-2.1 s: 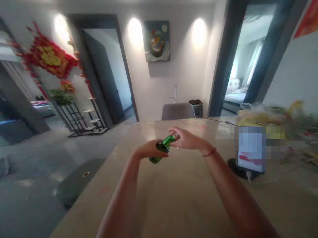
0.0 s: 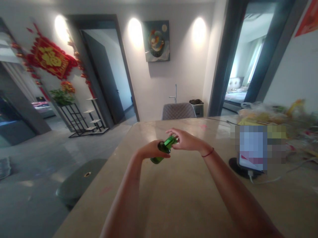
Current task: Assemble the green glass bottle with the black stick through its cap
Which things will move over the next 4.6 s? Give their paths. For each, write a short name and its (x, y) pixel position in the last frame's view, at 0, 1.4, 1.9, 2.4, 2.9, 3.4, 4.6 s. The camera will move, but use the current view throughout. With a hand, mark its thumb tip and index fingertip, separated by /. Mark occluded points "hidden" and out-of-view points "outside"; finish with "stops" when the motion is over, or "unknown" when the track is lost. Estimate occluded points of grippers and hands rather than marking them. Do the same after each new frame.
right hand: (171, 146)/(165, 133) (167, 140)/(166, 143) (169, 145)/(166, 139) (170, 148)/(165, 137) (170, 147)/(165, 140) (170, 138)/(172, 139) (172, 140)/(170, 135)

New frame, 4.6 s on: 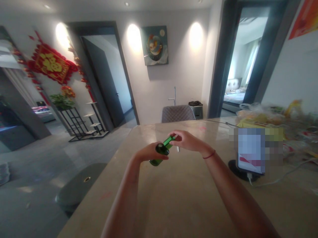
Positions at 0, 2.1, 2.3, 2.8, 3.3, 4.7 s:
green glass bottle: (158, 155) (168, 143) (170, 145) (170, 149) (170, 152) (172, 154)
green bottle cap: (169, 141) hidden hidden (194, 147) stops
left hand: (168, 159)/(165, 150) (176, 142)/(172, 135) (175, 146)/(173, 135) (165, 137)/(170, 139) (162, 142)/(172, 143) (171, 164)/(170, 155)
right hand: (171, 144)/(168, 138) (172, 153)/(167, 144) (173, 156)/(166, 144) (168, 158)/(168, 146) (169, 162)/(168, 148) (182, 150)/(178, 149)

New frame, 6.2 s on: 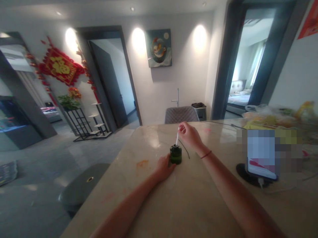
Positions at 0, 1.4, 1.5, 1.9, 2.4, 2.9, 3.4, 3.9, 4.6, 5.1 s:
thin black stick: (185, 149) (183, 145) (183, 145) (182, 146) (188, 130) (187, 129) (180, 136) (180, 134) (194, 126) (183, 127)
short white stick: (177, 138) (177, 146) (177, 146) hidden hidden hidden hidden hidden hidden hidden
left hand: (174, 165)/(172, 154) (175, 165)/(173, 154) (175, 165)/(173, 154) (175, 164)/(173, 154) (174, 164)/(173, 154) (174, 165)/(172, 154) (165, 151)/(166, 150) stops
right hand: (179, 131)/(178, 129) (188, 151)/(187, 151) (189, 150)/(188, 151) (187, 148)/(189, 148) (192, 124)/(192, 125) (199, 116)/(196, 118) (191, 125)/(190, 128) (179, 133)/(179, 135) (194, 123)/(194, 124) (179, 132)/(177, 132)

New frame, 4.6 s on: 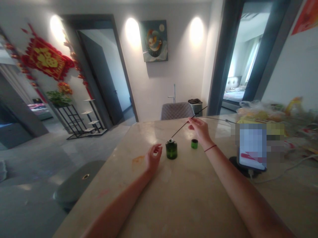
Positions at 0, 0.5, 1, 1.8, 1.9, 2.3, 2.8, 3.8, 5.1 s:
green glass bottle: (171, 150) (171, 150) (171, 150) (171, 150) (171, 150) (172, 150) (172, 149) (181, 133) (180, 129)
thin black stick: (188, 122) (178, 122) (169, 132) (164, 133) (164, 133) (164, 133) (164, 133) (177, 111) (177, 109)
left hand: (161, 148)/(161, 146) (161, 148)/(161, 148) (162, 148)/(162, 150) (160, 147)/(162, 150) (159, 147)/(161, 149) (156, 146)/(160, 148) (156, 146)/(160, 149) (178, 140)/(183, 139) (175, 135)/(181, 133)
right hand: (189, 119)/(189, 120) (174, 128)/(172, 128) (169, 137)/(167, 137) (174, 131)/(171, 132) (171, 136)/(170, 133) (169, 155)/(169, 142) (169, 154)/(168, 146) (176, 133)/(179, 129) (180, 130)/(180, 120)

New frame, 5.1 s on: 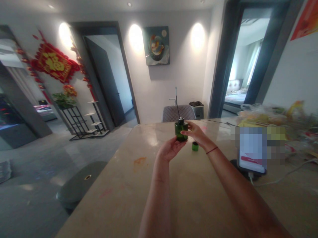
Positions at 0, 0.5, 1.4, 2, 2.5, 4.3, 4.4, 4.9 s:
green glass bottle: (181, 131) (180, 130) (179, 131) (178, 133) (178, 132) (175, 151) (175, 151) (174, 144)
thin black stick: (178, 112) (179, 110) (185, 110) (181, 110) (183, 111) (179, 136) (179, 136) (177, 131)
left hand: (176, 137)/(182, 135) (175, 133)/(183, 134) (173, 130)/(180, 133) (171, 128)/(179, 134) (173, 130)/(177, 132) unknown
right hand: (181, 133)/(182, 123) (182, 135)/(180, 125) (182, 134)/(182, 122) (181, 133)/(178, 123) (178, 135)/(179, 124) (174, 162)/(174, 147) (174, 162)/(175, 148) (173, 153)/(173, 145)

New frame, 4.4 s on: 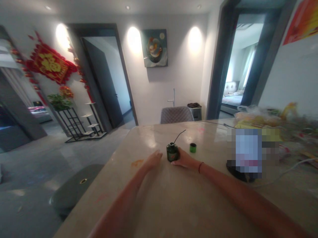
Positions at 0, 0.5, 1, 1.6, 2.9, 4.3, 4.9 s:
green glass bottle: (173, 153) (172, 146) (168, 136) (167, 133) (166, 133) (165, 140) (164, 139)
thin black stick: (177, 138) (176, 132) (171, 124) (171, 121) (170, 122) (169, 126) (168, 127)
left hand: (164, 151)/(166, 151) (161, 165)/(160, 157) (161, 165)/(160, 157) unknown
right hand: (172, 164)/(173, 150) (171, 155)/(171, 147) (167, 143)/(168, 137) (166, 139)/(167, 134) (165, 140)/(167, 133) (163, 147)/(166, 143) (163, 146)/(167, 143)

